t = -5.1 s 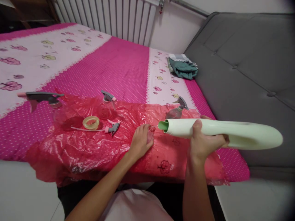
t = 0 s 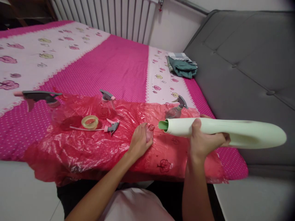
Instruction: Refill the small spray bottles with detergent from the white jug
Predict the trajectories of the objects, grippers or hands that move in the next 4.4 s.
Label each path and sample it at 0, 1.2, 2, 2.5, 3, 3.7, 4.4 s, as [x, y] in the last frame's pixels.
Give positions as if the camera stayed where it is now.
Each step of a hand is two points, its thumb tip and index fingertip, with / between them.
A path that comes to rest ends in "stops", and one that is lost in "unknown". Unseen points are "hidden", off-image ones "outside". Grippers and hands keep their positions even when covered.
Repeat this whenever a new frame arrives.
right hand: [198, 119]/[202, 119] [199, 118]/[203, 121] [202, 118]/[207, 119] [202, 117]/[206, 118] [203, 117]/[206, 119] [203, 118]/[207, 116] [202, 118]/[206, 119]

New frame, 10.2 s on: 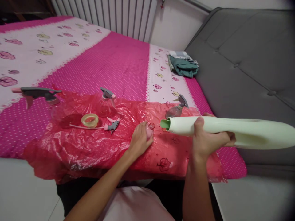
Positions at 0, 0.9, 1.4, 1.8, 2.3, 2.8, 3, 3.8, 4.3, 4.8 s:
white detergent jug with green spout: [228, 131] [228, 131] [230, 131] [231, 130] [232, 131] [232, 130] [232, 130] [230, 130] [222, 130] [203, 132]
right hand: [201, 118]/[206, 116] [199, 118]/[203, 119] [204, 118]/[209, 116] [204, 117]/[210, 115] [205, 116]/[210, 115] [205, 116]/[209, 115] [205, 117]/[209, 116] [204, 117]/[208, 115] [199, 117]/[203, 119] [202, 119]/[203, 124]

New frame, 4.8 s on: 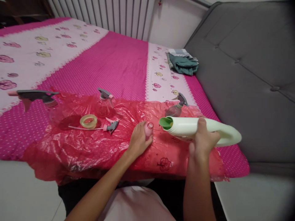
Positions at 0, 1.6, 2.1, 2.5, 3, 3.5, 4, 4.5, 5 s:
white detergent jug with green spout: [203, 131] [179, 122] [178, 122] [179, 122] stops
small round pink bottle: [148, 130] [134, 122] [133, 123] [132, 124] [132, 126] stops
left hand: [151, 134]/[147, 123] [139, 128]/[132, 114] [138, 130]/[130, 114] [137, 131]/[129, 114] [131, 135]/[123, 118] [118, 135]/[112, 124] [110, 133]/[110, 126] [104, 134]/[105, 130] [104, 132]/[108, 126]
right hand: [201, 118]/[203, 122] [205, 120]/[193, 116] [204, 128]/[189, 118] unknown

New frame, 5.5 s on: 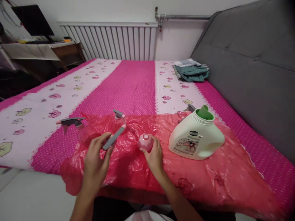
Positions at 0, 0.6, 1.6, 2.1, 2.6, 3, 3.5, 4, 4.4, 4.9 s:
grey and pink spray head with tube: [114, 138] [123, 116] [145, 129] [144, 129] [141, 126] [145, 130] [146, 129] [146, 131] stops
left hand: [113, 144]/[112, 135] [133, 124]/[128, 119] [146, 136]/[144, 129] [146, 136]/[142, 130] [146, 133]/[142, 128] [147, 137]/[145, 130] [147, 135]/[147, 129] [146, 136]/[147, 130] stops
right hand: [142, 148]/[150, 136] [144, 148]/[149, 135] [145, 147]/[149, 135] [146, 148]/[149, 135] [145, 148]/[149, 135] [146, 148]/[149, 135] [145, 147]/[150, 135] [143, 145]/[154, 132] [146, 137]/[149, 129] [145, 135]/[146, 129]

